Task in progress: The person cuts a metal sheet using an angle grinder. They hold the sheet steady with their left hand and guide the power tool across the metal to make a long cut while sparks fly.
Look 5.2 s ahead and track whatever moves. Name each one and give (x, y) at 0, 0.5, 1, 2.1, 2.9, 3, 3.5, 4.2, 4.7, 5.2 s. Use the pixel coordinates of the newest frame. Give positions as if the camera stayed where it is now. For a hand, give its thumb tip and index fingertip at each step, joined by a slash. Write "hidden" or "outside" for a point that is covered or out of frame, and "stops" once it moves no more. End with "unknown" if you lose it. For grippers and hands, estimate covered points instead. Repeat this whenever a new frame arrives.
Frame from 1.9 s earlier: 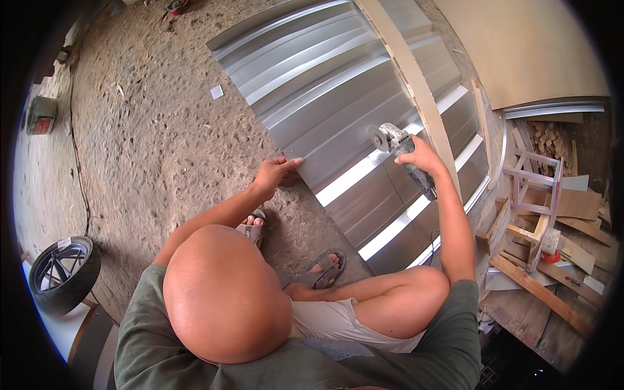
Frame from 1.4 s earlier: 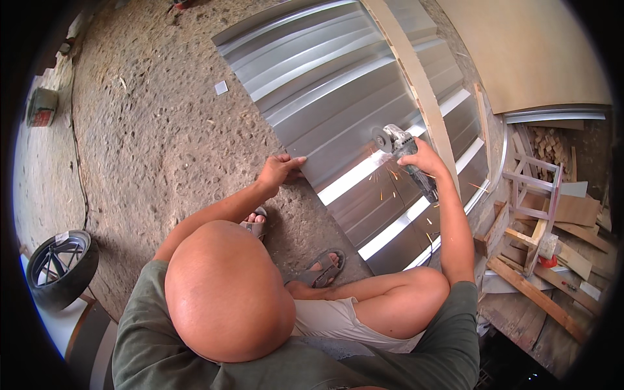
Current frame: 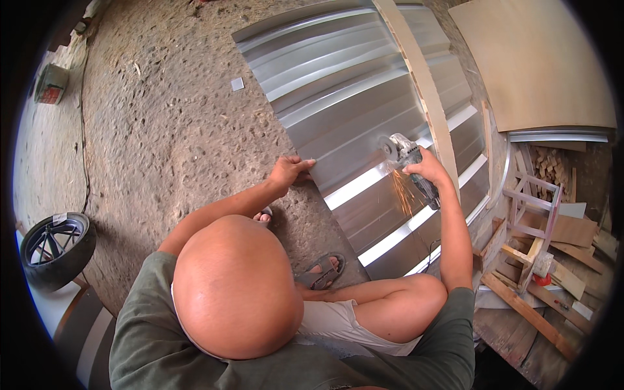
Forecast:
gray angle grinder: (412, 163) (412, 161) (412, 157) (406, 148) (406, 144) (405, 143) (404, 137) (399, 129) (397, 123) (396, 119)
right hand: (407, 170)/(409, 150) (406, 168)/(408, 149) (404, 165)/(408, 145) (401, 156)/(403, 138) (399, 151)/(402, 132) (398, 150)/(401, 131) (395, 143)/(398, 127) (391, 136)/(393, 119) (389, 130)/(391, 113) (388, 125)/(390, 108)

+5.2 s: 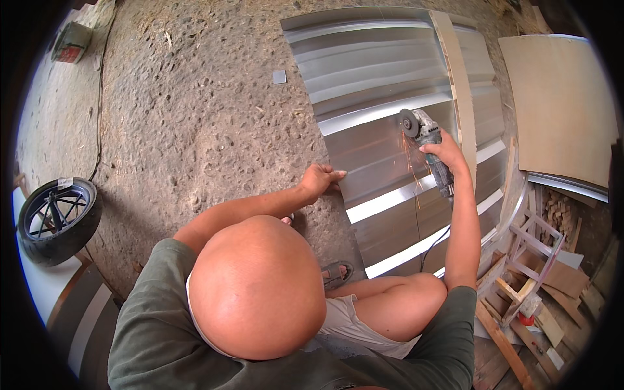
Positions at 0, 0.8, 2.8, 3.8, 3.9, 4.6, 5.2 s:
gray angle grinder: (431, 143) (427, 133) (456, 120) (463, 141) (462, 139) (432, 116) (417, 112)
left hand: (344, 172)/(344, 177) (345, 171)/(344, 178) (323, 268)/(306, 260) (308, 103)/(305, 114) (308, 105)/(305, 115) (313, 103)/(307, 109) (311, 97)/(305, 104)
right hand: (423, 149)/(427, 131) (421, 139)/(423, 122) (451, 123)/(454, 115) (458, 143)/(469, 132) (457, 140)/(469, 129) (426, 121)/(436, 108) (412, 118)/(417, 104)

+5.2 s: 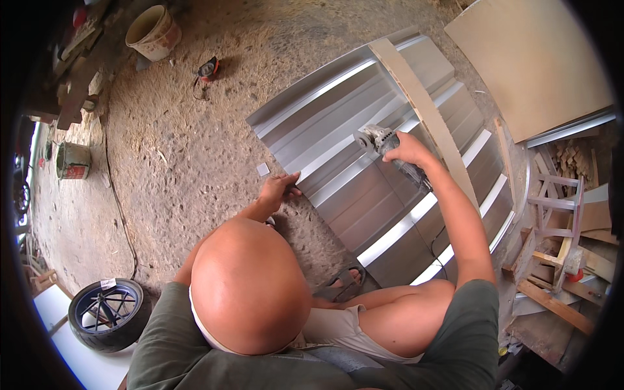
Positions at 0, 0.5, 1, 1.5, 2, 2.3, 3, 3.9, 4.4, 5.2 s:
gray angle grinder: (392, 149) (392, 146) (394, 149) (394, 149) (394, 148) (393, 147) (390, 142) (385, 135) (385, 130) (379, 126)
right hand: (388, 159)/(390, 140) (389, 156)/(392, 138) (389, 158)/(390, 140) (389, 157)/(390, 141) (388, 156)/(389, 141) (387, 155)/(387, 141) (384, 149)/(386, 137) (378, 143)/(378, 130) (376, 137)/(377, 126) (373, 133)/(376, 121)

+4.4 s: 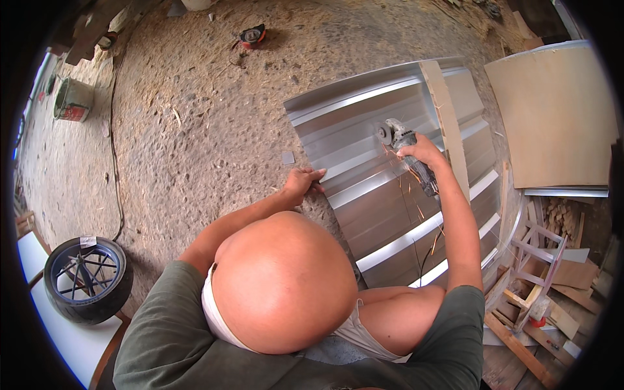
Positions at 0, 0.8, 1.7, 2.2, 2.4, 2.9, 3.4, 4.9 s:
gray angle grinder: (409, 148) (405, 143) (402, 135) (401, 130) (400, 129) (399, 127) (396, 124) (399, 119)
left hand: (324, 169)/(320, 178) (324, 171)/(321, 179) (324, 171)/(322, 180) (325, 171)/(323, 179) (325, 171)/(324, 180) (325, 172)/(324, 180) (325, 170)/(323, 181) (314, 95)/(305, 91)
right hand: (400, 153)/(402, 141) (398, 148)/(401, 137) (394, 140)/(398, 128) (392, 136)/(397, 123) (392, 136)/(396, 124) (392, 131)/(397, 118) (389, 128)/(394, 117) (391, 124)/(394, 111)

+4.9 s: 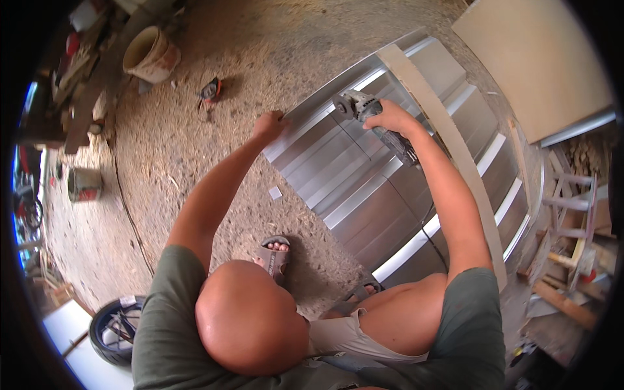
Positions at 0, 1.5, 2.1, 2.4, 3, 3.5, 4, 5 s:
gray angle grinder: (375, 119) (371, 115) (369, 113) (367, 113) stops
left hand: (290, 123)/(282, 121) (301, 121)/(294, 125) (304, 121)/(297, 123) stops
right hand: (367, 128)/(369, 113) (361, 123)/(366, 110) (360, 121)/(365, 112) (357, 120)/(362, 111) stops

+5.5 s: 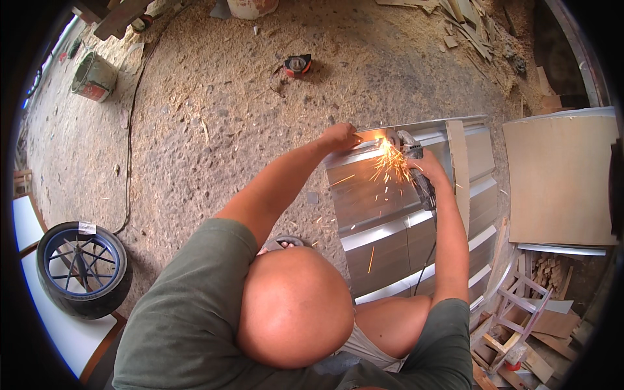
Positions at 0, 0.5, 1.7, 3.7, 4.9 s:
gray angle grinder: (414, 161) (414, 162) (413, 159) (441, 230) (427, 239)
left hand: (362, 141)/(351, 138) (362, 141)/(351, 137) (362, 141)/(350, 136) (360, 148)/(358, 128) (363, 249)/(371, 214)
right hand: (406, 163)/(410, 155) (405, 164)/(409, 155) (405, 162)/(407, 155) (434, 234)/(443, 219) (419, 244)/(430, 225)

